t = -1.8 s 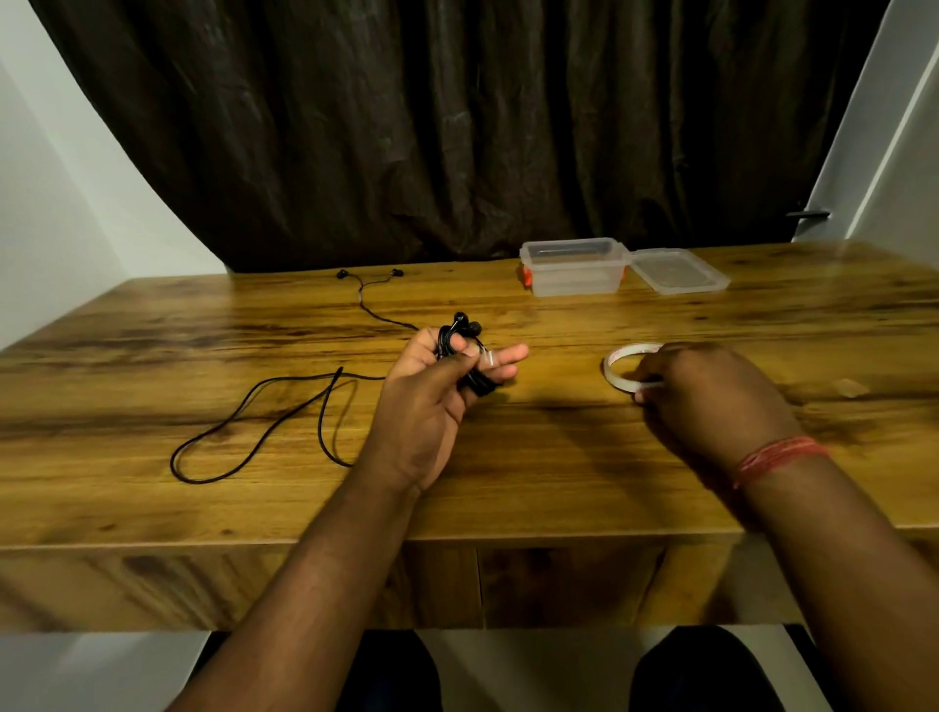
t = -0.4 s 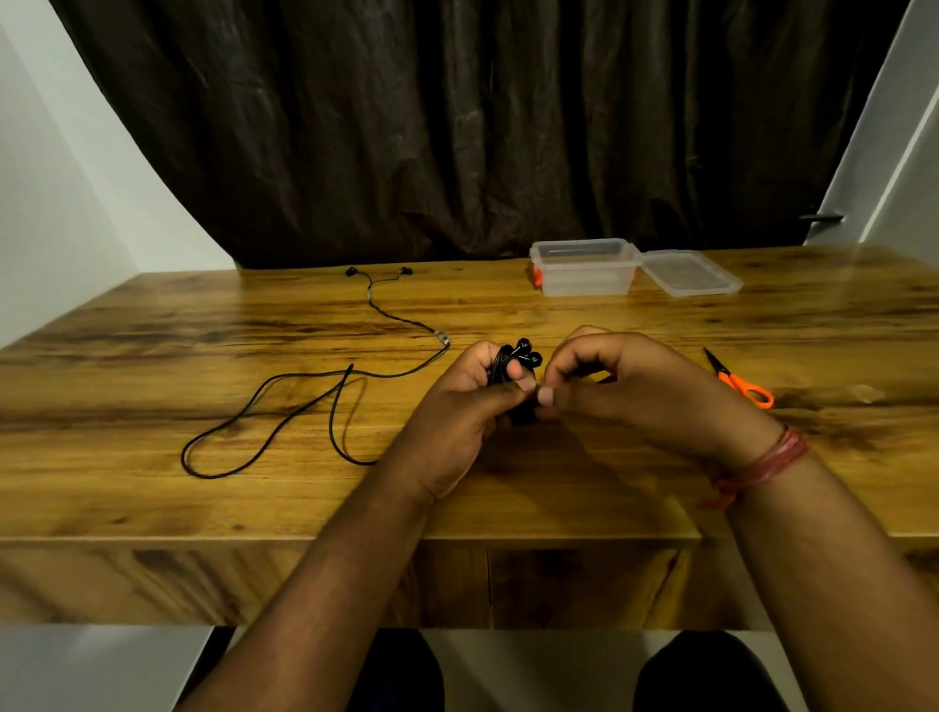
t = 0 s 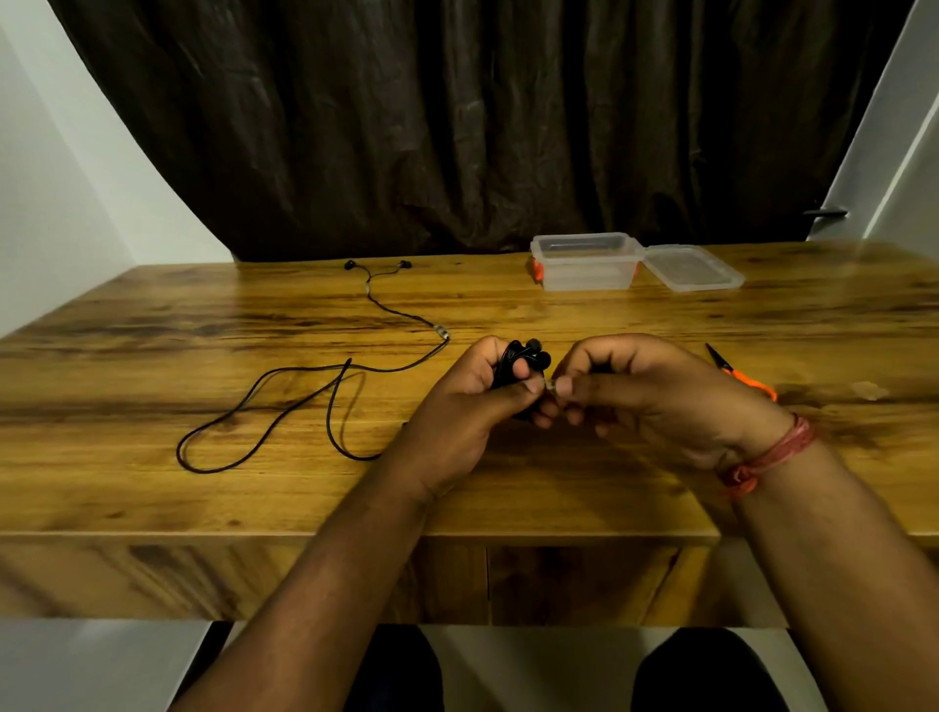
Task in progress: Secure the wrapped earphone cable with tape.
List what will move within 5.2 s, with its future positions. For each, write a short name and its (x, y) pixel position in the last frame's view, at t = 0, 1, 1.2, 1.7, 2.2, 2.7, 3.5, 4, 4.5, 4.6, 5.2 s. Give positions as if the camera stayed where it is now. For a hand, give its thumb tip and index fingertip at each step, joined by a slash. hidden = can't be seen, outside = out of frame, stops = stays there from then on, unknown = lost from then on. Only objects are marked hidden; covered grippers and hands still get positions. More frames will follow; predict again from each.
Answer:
coiled black earphones: (519, 374) (510, 366) (513, 370) (517, 372) (523, 371) (518, 375) (542, 407) (535, 413) (523, 389) (514, 385) (520, 381)
small piece of clear tape: (549, 385) (531, 373) (538, 374) (542, 384) (559, 387) (555, 384) hidden hidden hidden hidden hidden
left hand: (537, 386)/(530, 379) (527, 374)/(514, 368) (534, 378)/(525, 373) (529, 380)/(530, 374) (541, 381)/(535, 375) (542, 383)/(538, 376) (552, 397)/(558, 411) (544, 399)/(550, 406) (526, 354)/(538, 373) (524, 345)/(532, 371) (515, 352)/(532, 372)
right hand: (558, 394)/(564, 402) (595, 367)/(589, 384) (555, 389)/(547, 369) (549, 394)/(562, 390) (577, 390)/(577, 369) (570, 384)/(556, 385) (560, 365)/(554, 360) (565, 394)/(558, 388) (553, 380)/(553, 378) (548, 377)/(549, 370) (549, 369)/(527, 358)

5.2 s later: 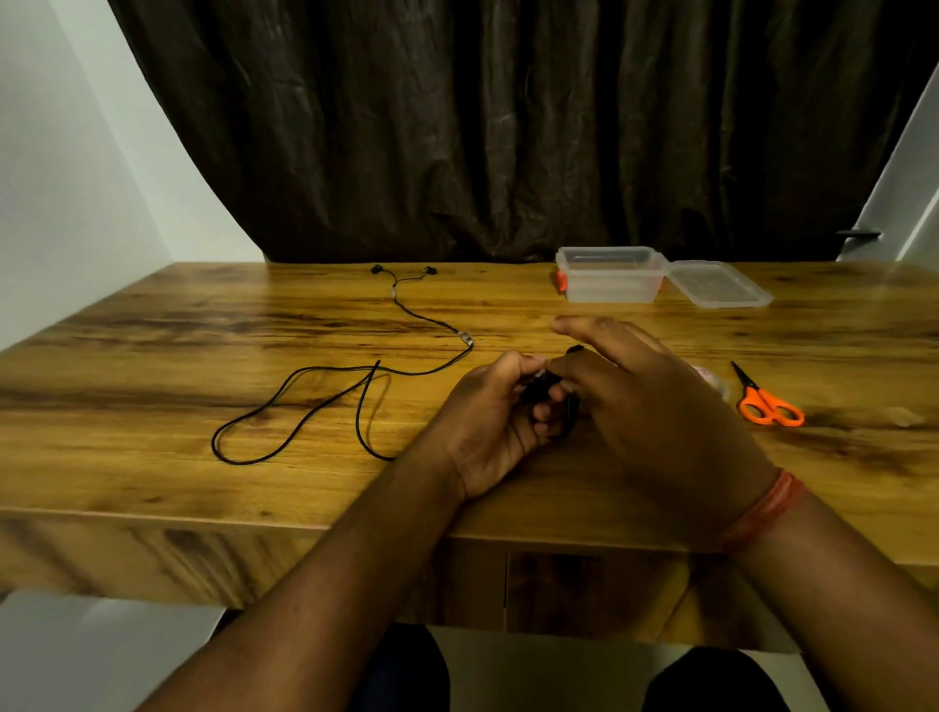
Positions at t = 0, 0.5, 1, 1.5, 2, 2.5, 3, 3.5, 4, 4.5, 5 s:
coiled black earphones: (547, 391) (556, 381) (563, 373) (571, 380) (552, 386) (572, 391) (571, 431) (571, 443) (589, 437) (586, 441) (583, 444)
small piece of clear tape: hidden (574, 364) (578, 369) (594, 375) (585, 385) (625, 388) (620, 340) (625, 386) (637, 378) (627, 392) (602, 412)
left hand: (542, 362)/(559, 383) (544, 350)/(571, 377) (560, 364)/(566, 396) (581, 369)/(587, 407) (546, 358)/(579, 362) (578, 378)/(601, 399) (592, 414)/(616, 418) (595, 422)/(588, 419) (588, 424)/(582, 409) (581, 419)/(577, 413) (580, 426)/(582, 410)
right hand: (577, 381)/(554, 368) (580, 357)/(594, 359) (589, 371)/(592, 363) (622, 373)/(606, 357) (600, 379)/(580, 373) (598, 395)/(623, 364) (580, 397)/(619, 345) (582, 434)/(608, 374) (596, 413)/(619, 367) (611, 404)/(597, 380) (606, 419)/(570, 357)

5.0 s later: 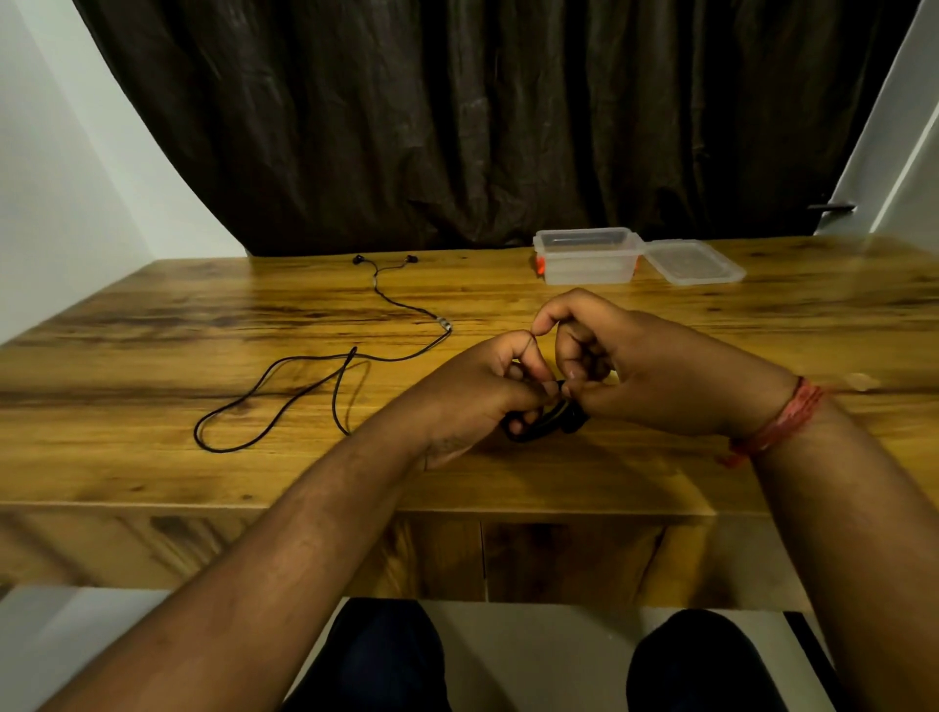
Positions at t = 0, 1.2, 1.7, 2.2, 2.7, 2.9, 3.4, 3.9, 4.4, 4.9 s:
coiled black earphones: (547, 417) (567, 417) (580, 386) (581, 389) (590, 392) (592, 390) (579, 385) (563, 389) (544, 403) (537, 415)
left hand: (546, 401)/(545, 384) (558, 403)/(556, 386) (580, 380)/(579, 359) (583, 382)/(574, 372) (573, 383)/(570, 366) (572, 382)/(573, 356) (556, 377)/(566, 352) (553, 379)/(558, 385) (536, 394)/(557, 394) (540, 391)/(558, 397)
right hand: (568, 392)/(532, 333) (576, 370)/(561, 333) (582, 348)/(572, 300) (579, 349)/(566, 300) (571, 350)/(562, 308) (570, 349)/(566, 307) (570, 408)/(568, 343) (583, 391)/(565, 338) (587, 383)/(558, 374) (550, 402)/(560, 380)

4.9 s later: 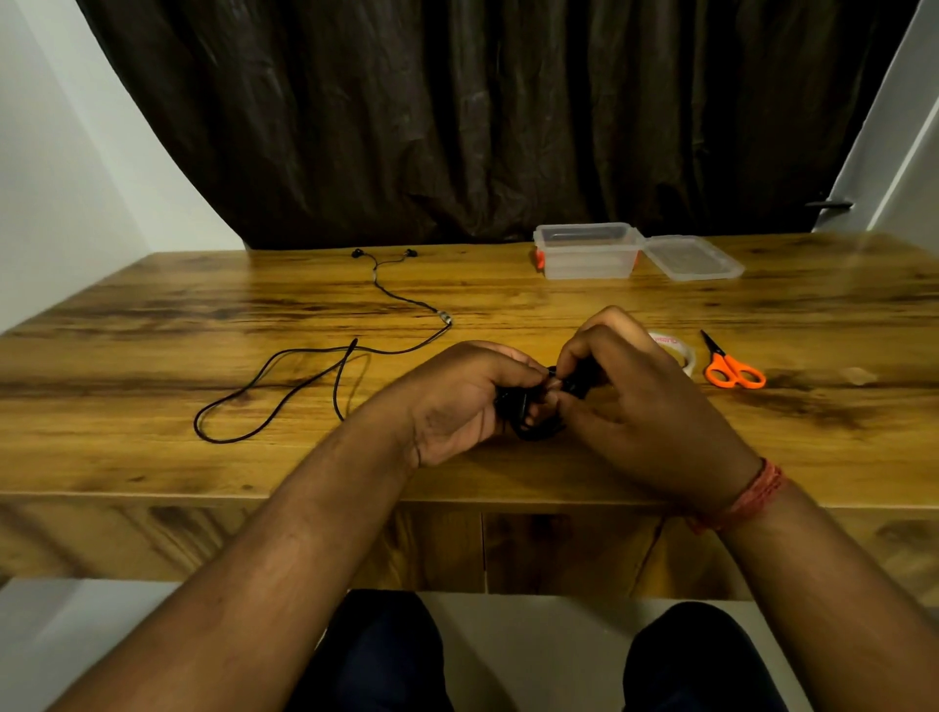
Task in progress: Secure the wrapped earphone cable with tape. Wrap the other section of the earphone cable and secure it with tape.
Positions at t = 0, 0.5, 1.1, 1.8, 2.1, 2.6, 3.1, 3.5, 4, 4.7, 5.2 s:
coiled black earphones: (540, 405) (542, 412) (552, 390) (527, 366) (525, 364) (510, 367) stops
black and silver earphones: (352, 348) (352, 348) (352, 348) (352, 348) (352, 348) (352, 348) (343, 353) (470, 335) (453, 354) (440, 319) (460, 361)
left hand: (542, 382)/(560, 388) (546, 393)/(562, 393) (552, 358)/(567, 363) (537, 340)/(533, 331) (516, 330)/(516, 324) (438, 381)/(444, 364) (419, 418)/(433, 388) (477, 326)/(477, 318) (479, 347)/(492, 341) (450, 284)/(493, 268) (472, 345)/(504, 332)
right hand: (553, 393)/(562, 371) (560, 382)/(558, 383) (565, 354)/(555, 352) (542, 347)/(546, 349) (549, 341)/(552, 350) (567, 299)/(560, 305) (505, 382)/(491, 377) (488, 358)/(471, 357) (479, 353)/(468, 357) (453, 369)/(431, 380) (474, 362)/(469, 369)

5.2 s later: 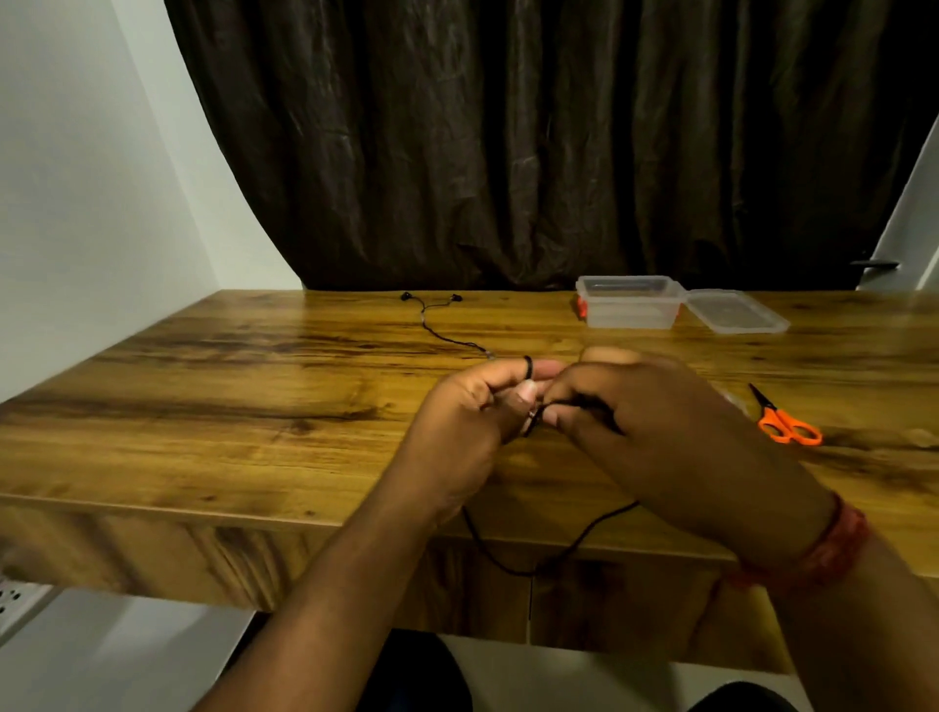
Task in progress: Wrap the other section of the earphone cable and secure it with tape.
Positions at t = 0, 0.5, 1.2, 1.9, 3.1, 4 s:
black and silver earphones: (530, 402) (546, 417) (527, 402) (514, 373) (536, 406) (491, 410)
left hand: (533, 388)/(564, 377) (541, 391)/(584, 398) (531, 385)/(561, 394) (499, 333)/(537, 328) (524, 371)/(567, 374) (488, 386)/(523, 398)
right hand: (542, 405)/(536, 410) (548, 362)/(542, 371) (537, 397)/(531, 400) (521, 418)/(510, 439) (529, 416)/(511, 420) (514, 397)/(506, 390)

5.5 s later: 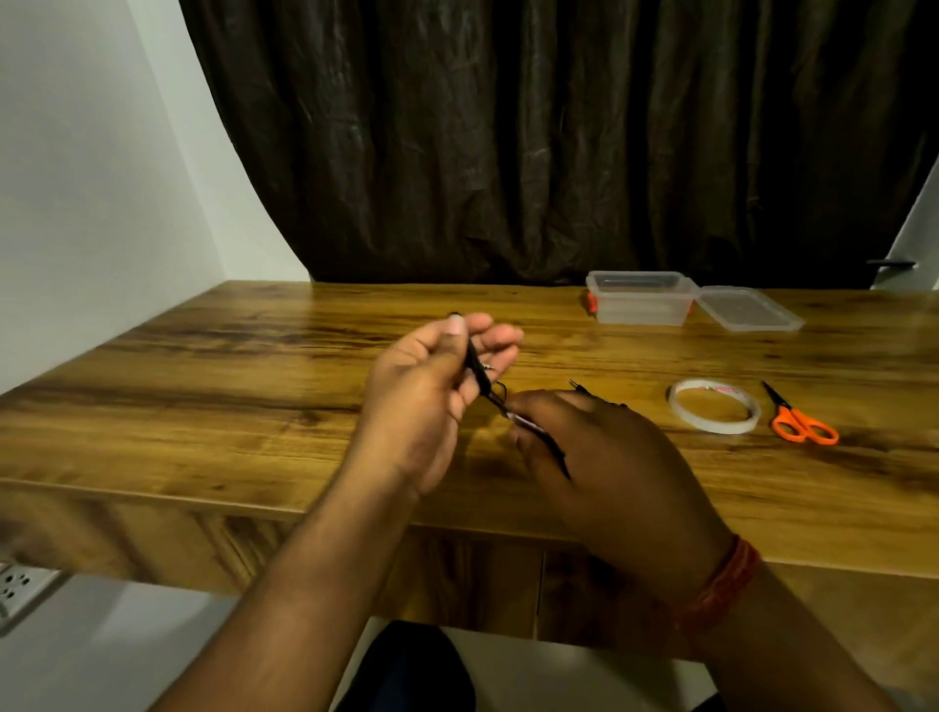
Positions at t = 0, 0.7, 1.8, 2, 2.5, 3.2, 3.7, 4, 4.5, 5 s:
black and silver earphones: (480, 376) (518, 412) (523, 423) (536, 447) (525, 408) (531, 401) (530, 409) (517, 409) (532, 409) (544, 421)
left hand: (457, 321)/(489, 320) (510, 373)/(547, 393) (527, 408)/(551, 423) (530, 418)/(564, 441) (513, 368)/(550, 378) (503, 359)/(538, 354) (505, 370)/(539, 366) (489, 366)/(518, 359) (518, 388)/(550, 374) (536, 410)/(563, 379)
right hand: (510, 432)/(495, 405) (532, 360)/(520, 367) (527, 420)/(528, 413) (541, 398)/(530, 392) (537, 408)/(514, 415) (536, 440)/(537, 420) (536, 447)/(545, 410) (530, 452)/(535, 421) (533, 441)/(532, 407) (539, 434)/(534, 429)

